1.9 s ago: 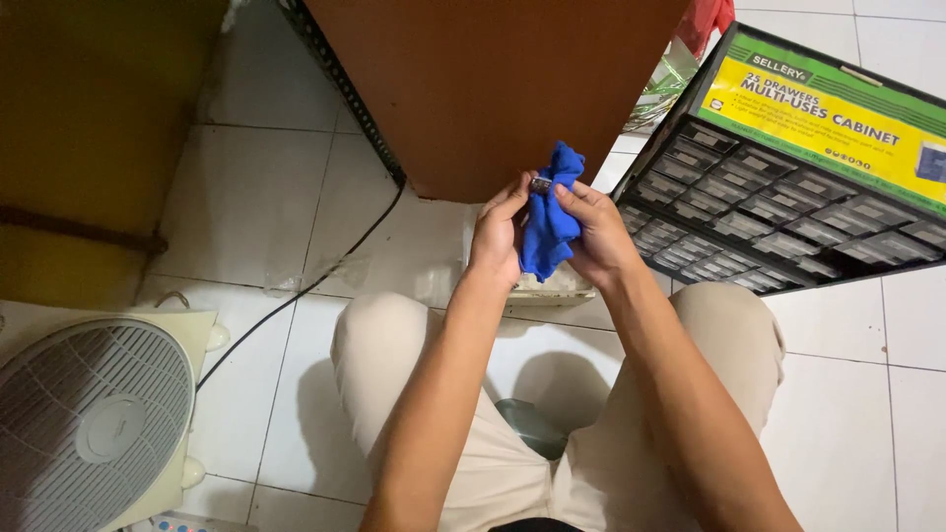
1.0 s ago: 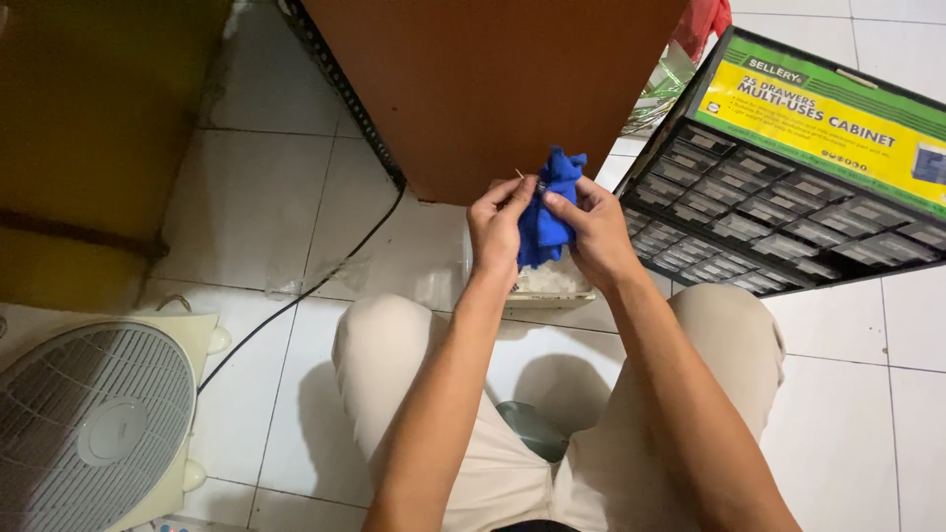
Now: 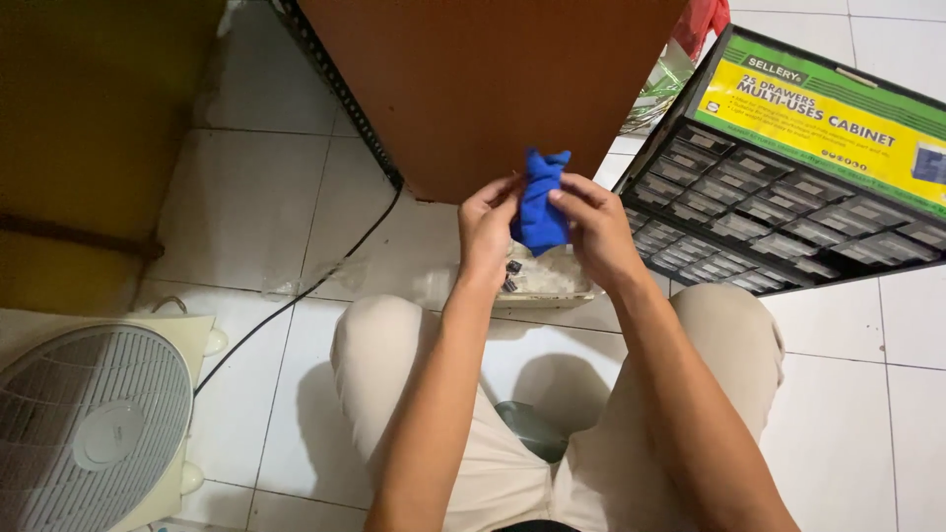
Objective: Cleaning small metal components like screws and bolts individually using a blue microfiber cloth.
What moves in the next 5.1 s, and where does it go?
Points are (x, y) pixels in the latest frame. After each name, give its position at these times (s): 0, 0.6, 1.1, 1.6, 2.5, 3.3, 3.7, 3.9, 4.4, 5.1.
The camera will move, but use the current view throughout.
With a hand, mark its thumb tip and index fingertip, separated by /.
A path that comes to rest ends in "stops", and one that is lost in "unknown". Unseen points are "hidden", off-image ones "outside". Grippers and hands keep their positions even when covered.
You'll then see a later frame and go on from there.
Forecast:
blue microfiber cloth: (541, 204) (548, 210) (547, 217) (558, 210) (551, 219) (564, 211) (559, 210) (563, 213) (554, 206) (556, 199)
left hand: (527, 177)/(525, 172) (540, 183)/(537, 177) (534, 186)/(530, 179) (548, 185)/(543, 180) (548, 195)/(544, 185) (540, 183)/(539, 186) (552, 189)/(544, 173) (544, 187)/(543, 179) (539, 192)/(543, 175) (534, 178)/(534, 174)
right hand: (549, 194)/(542, 177) (548, 189)/(543, 182) (552, 191)/(542, 191) (558, 174)/(550, 183) (557, 197)/(555, 207) (568, 188)/(559, 175) (562, 194)/(554, 182) (566, 197)/(557, 187) (554, 193)/(553, 187) (556, 186)/(554, 181)

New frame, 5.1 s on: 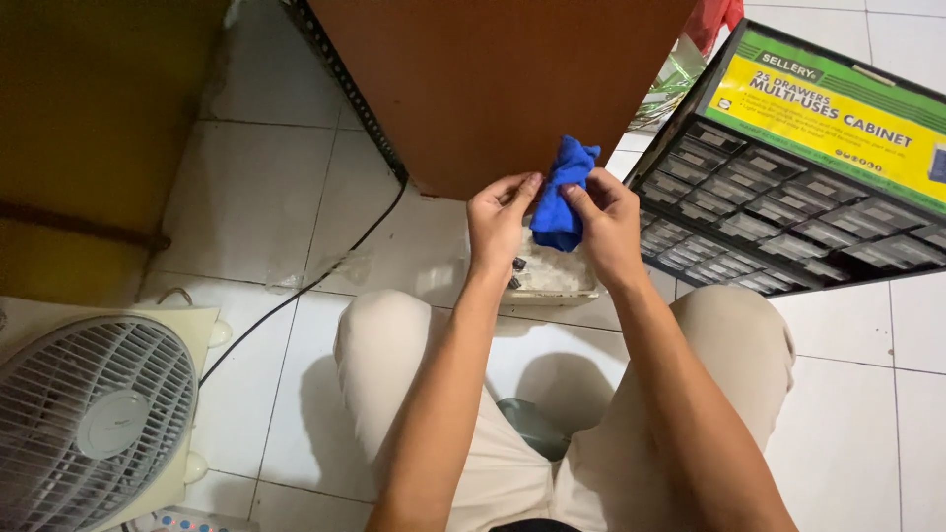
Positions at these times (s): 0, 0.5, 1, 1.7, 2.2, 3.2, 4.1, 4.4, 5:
right hand: (562, 184)/(561, 179) (566, 179)/(561, 178) (565, 175)/(561, 175) (563, 180)/(564, 174) (560, 189)/(562, 186) (553, 195)/(565, 187) (548, 200)/(559, 197) stops

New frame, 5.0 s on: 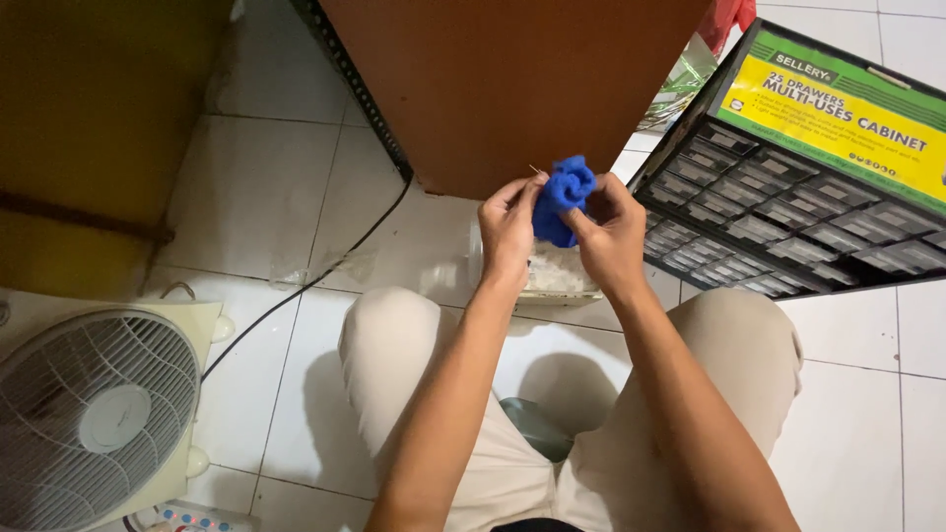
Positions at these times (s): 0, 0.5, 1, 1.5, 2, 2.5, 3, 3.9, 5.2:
left hand: (542, 179)/(549, 179) (550, 175)/(545, 169) (557, 181)/(556, 178) (550, 190)/(554, 185) (551, 184)/(556, 180) (555, 188)/(557, 183) (541, 201)/(551, 185) (558, 191)/(558, 174) (551, 198)/(544, 177)
right hand: (559, 194)/(572, 196) (576, 187)/(570, 184) (575, 195)/(571, 178) (574, 192)/(569, 186) (564, 201)/(568, 183) (578, 186)/(574, 189) (563, 187)/(566, 191) (569, 192)/(571, 187) (568, 198)/(572, 189)

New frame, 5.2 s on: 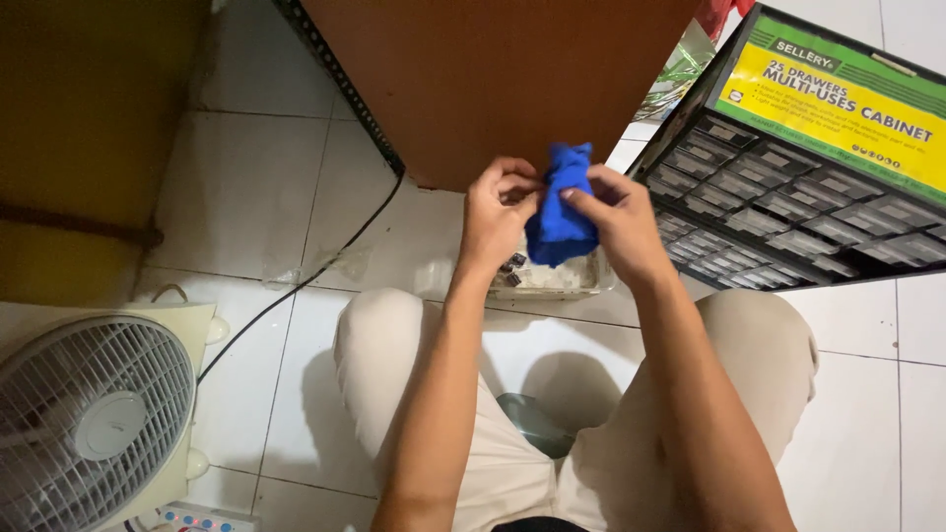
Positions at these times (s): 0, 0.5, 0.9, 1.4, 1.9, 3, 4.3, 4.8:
blue microfiber cloth: (562, 208) (558, 209) (558, 208) (560, 208) (558, 206) (596, 193) (579, 201) (566, 178)
small dark capacitor with wire leads: hidden hidden hidden (533, 191) (528, 189) (538, 231) stops
small dark capacitor with wire leads: hidden hidden hidden hidden hidden hidden (509, 191) (547, 154)
left hand: (544, 194)/(536, 172) (541, 200)/(538, 181) (537, 199)/(534, 180) (530, 194)/(524, 180) (531, 191)/(520, 177) (532, 196)/(529, 190) (510, 182)/(511, 174) (562, 145)/(559, 135)
right hand: (561, 194)/(565, 185) (555, 192)/(557, 188) (556, 189)/(560, 185) (560, 183)/(559, 185) (555, 185)/(556, 186) (604, 169)/(605, 173) (579, 182)/(581, 178) (563, 163)/(569, 151)

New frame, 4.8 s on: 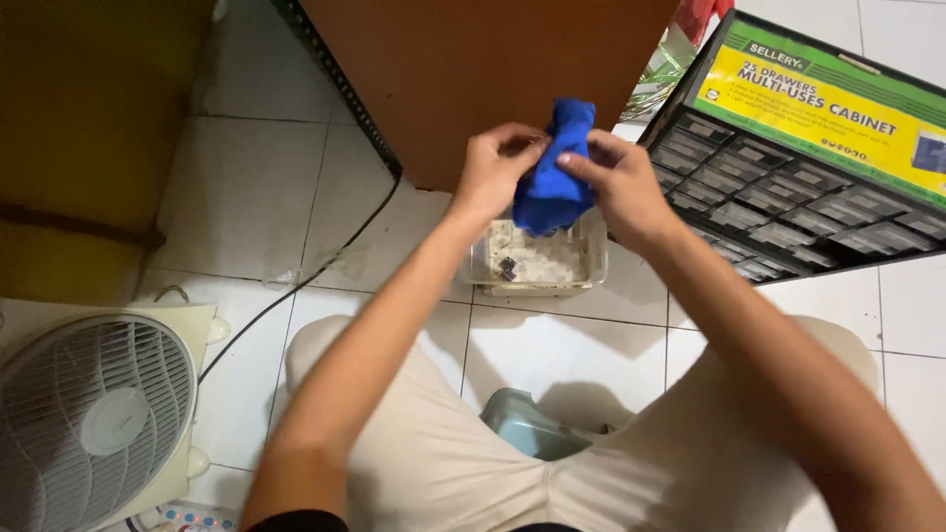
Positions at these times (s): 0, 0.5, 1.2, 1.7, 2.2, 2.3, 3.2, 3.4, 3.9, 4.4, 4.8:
blue microfiber cloth: (556, 173) (566, 185) (562, 186) (573, 212) (571, 225) (569, 220) (569, 210) (571, 206) (574, 210) (577, 207) (578, 200)
left hand: (552, 143)/(549, 134) (530, 176)/(540, 167) (536, 186)/(533, 187) (549, 195)/(557, 197) (533, 208)/(523, 218) (534, 202)/(539, 209) (537, 212)/(536, 212) (535, 202)/(543, 208) (543, 205)/(548, 202) (543, 201)/(546, 203) (539, 197)/(538, 205)
right hand: (552, 159)/(558, 148) (547, 170)/(552, 162) (545, 186)/(551, 171) (562, 193)/(567, 191) (566, 212)/(564, 202) (566, 210)/(564, 200) (562, 205)/(565, 187) (567, 203)/(566, 186) (560, 208)/(563, 190) (562, 196)/(564, 178) (574, 189)/(574, 172)

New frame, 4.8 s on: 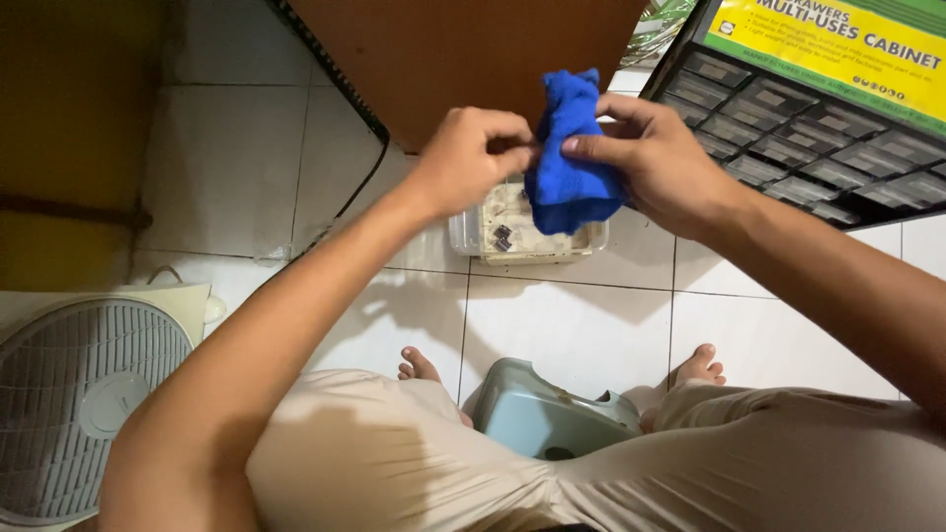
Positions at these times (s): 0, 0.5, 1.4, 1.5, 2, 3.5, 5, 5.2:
blue microfiber cloth: (571, 158) (561, 178) (572, 145) (571, 159) (584, 142) (575, 143) (570, 149) (576, 137)
left hand: (529, 156)/(528, 165) (530, 169)/(536, 172) (533, 148)/(539, 154) (529, 150)/(529, 149) (536, 143)/(535, 148) (538, 142)/(536, 149) (532, 140)/(539, 137) (532, 135)/(541, 132)
right hand: (566, 146)/(566, 126) (547, 171)/(552, 152) (566, 145)/(564, 126) (565, 151)/(566, 135) (587, 131)/(574, 111) (560, 138)/(564, 132) (548, 152)/(555, 139) (558, 138)/(567, 130)

